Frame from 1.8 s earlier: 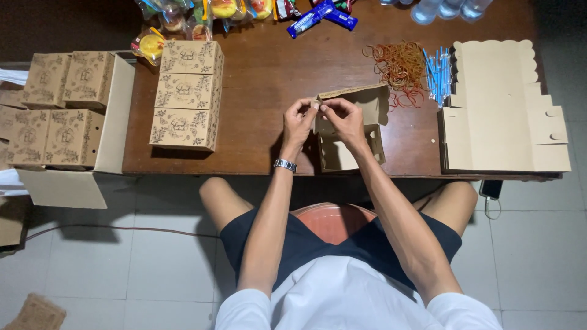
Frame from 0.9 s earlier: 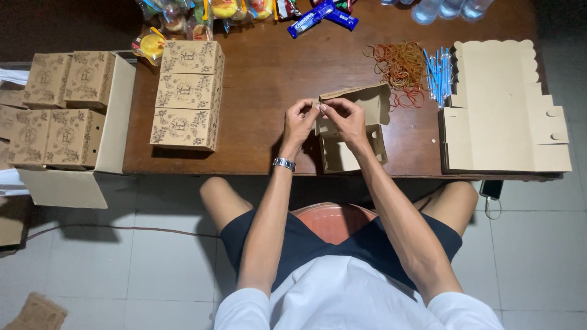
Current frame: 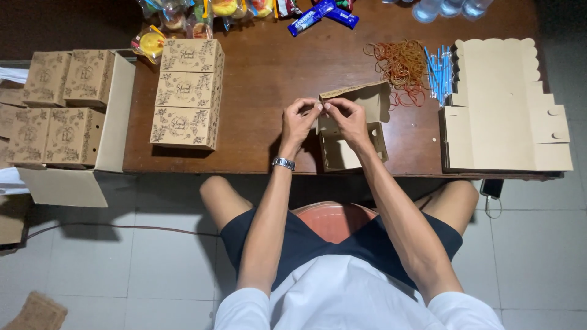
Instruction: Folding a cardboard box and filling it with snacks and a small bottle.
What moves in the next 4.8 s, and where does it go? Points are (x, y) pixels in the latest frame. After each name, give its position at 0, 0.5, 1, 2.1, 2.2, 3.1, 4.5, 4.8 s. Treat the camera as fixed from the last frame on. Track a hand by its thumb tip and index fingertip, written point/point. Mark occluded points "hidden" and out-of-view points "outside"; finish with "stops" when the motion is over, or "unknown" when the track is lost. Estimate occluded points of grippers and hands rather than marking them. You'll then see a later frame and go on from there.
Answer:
open brown cardboard box with scalloped lid: (354, 126) (356, 125) (358, 124) (358, 123) (359, 123) (338, 121) (329, 124) (328, 123)
left hand: (323, 106)/(319, 102) (315, 103)/(317, 95) (323, 105)/(321, 95) (324, 102)/(323, 86) (325, 102)/(323, 86) (305, 90)/(306, 73) (361, 99)/(363, 93) (360, 101)/(361, 94)
right hand: (323, 104)/(321, 100) (329, 101)/(327, 101) (327, 102)/(326, 99) (328, 100)/(329, 100) (327, 99)/(327, 100) (374, 97)/(379, 87) (368, 96)/(369, 93) (365, 96)/(366, 95)

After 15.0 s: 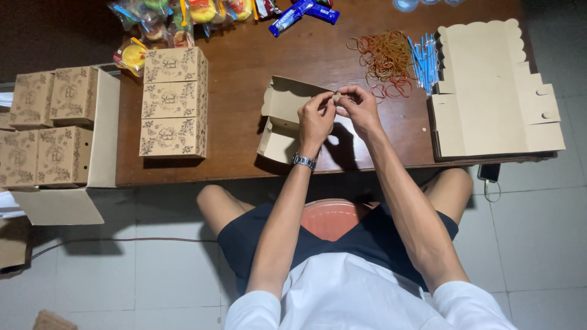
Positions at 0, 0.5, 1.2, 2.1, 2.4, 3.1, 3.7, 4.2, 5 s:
open brown cardboard box with scalloped lid: (294, 122) (294, 122) (295, 122) (300, 123) (309, 118) (328, 123) (329, 124) (328, 129) (330, 125)
left hand: (330, 101)/(334, 93) (334, 101)/(332, 91) (332, 96)/(330, 89) (307, 94)/(308, 87) (288, 93)/(274, 79) (307, 111)/(300, 101) (329, 126)/(332, 102) (323, 127)/(326, 109) (325, 118)/(322, 98)
right hand: (333, 98)/(337, 89) (335, 99)/(338, 90) (335, 96)/(337, 91) (334, 94)/(342, 92) (344, 85)/(350, 82) (357, 85)/(366, 80) (334, 129)/(332, 111) (343, 128)/(336, 114) (336, 121)/(334, 101)

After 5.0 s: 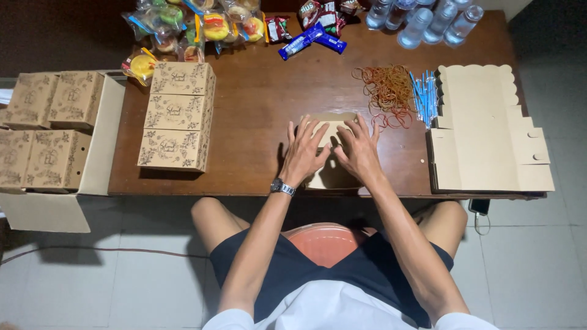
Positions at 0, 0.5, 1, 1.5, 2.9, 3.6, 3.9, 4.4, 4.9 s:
yellow pastry in clear wrapper with red label: (216, 27) (216, 27) (216, 27) (218, 27) (323, 114) (333, 141) (337, 147) (336, 166) (320, 174)
left hand: (329, 146)/(328, 126) (275, 90)/(269, 69) (231, 62)/(219, 33) (232, 64)/(222, 48) (310, 103)/(308, 86) (326, 125)/(321, 104) (326, 132)/(326, 110) (300, 152)/(288, 135) (305, 163)/(301, 151)
right hand: (339, 149)/(338, 130) (267, 83)/(268, 67) (223, 53)/(226, 26) (224, 52)/(230, 28) (329, 99)/(332, 86) (330, 127)/(342, 103) (343, 129)/(353, 109) (336, 152)/(352, 141) (321, 161)/(331, 153)

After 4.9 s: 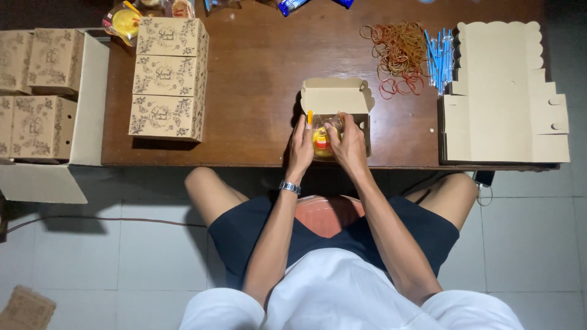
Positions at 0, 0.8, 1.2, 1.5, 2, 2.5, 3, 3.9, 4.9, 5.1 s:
left hand: (308, 127)/(304, 115) (309, 124)/(297, 115) (314, 125)/(307, 120) (309, 124)/(309, 124) (309, 120)/(309, 119) (312, 118)/(307, 114) (315, 132)/(302, 117) (317, 128)/(301, 116) (300, 58)/(290, 27) (300, 61)/(292, 18)
right hand: (325, 124)/(336, 116) (323, 135)/(335, 132) (320, 147)/(332, 127) (322, 146)/(330, 125) (313, 147)/(312, 132) (315, 148)/(311, 124) (321, 149)/(326, 124) (320, 150)/(323, 122) (309, 52)/(307, 13) (315, 48)/(302, 17)

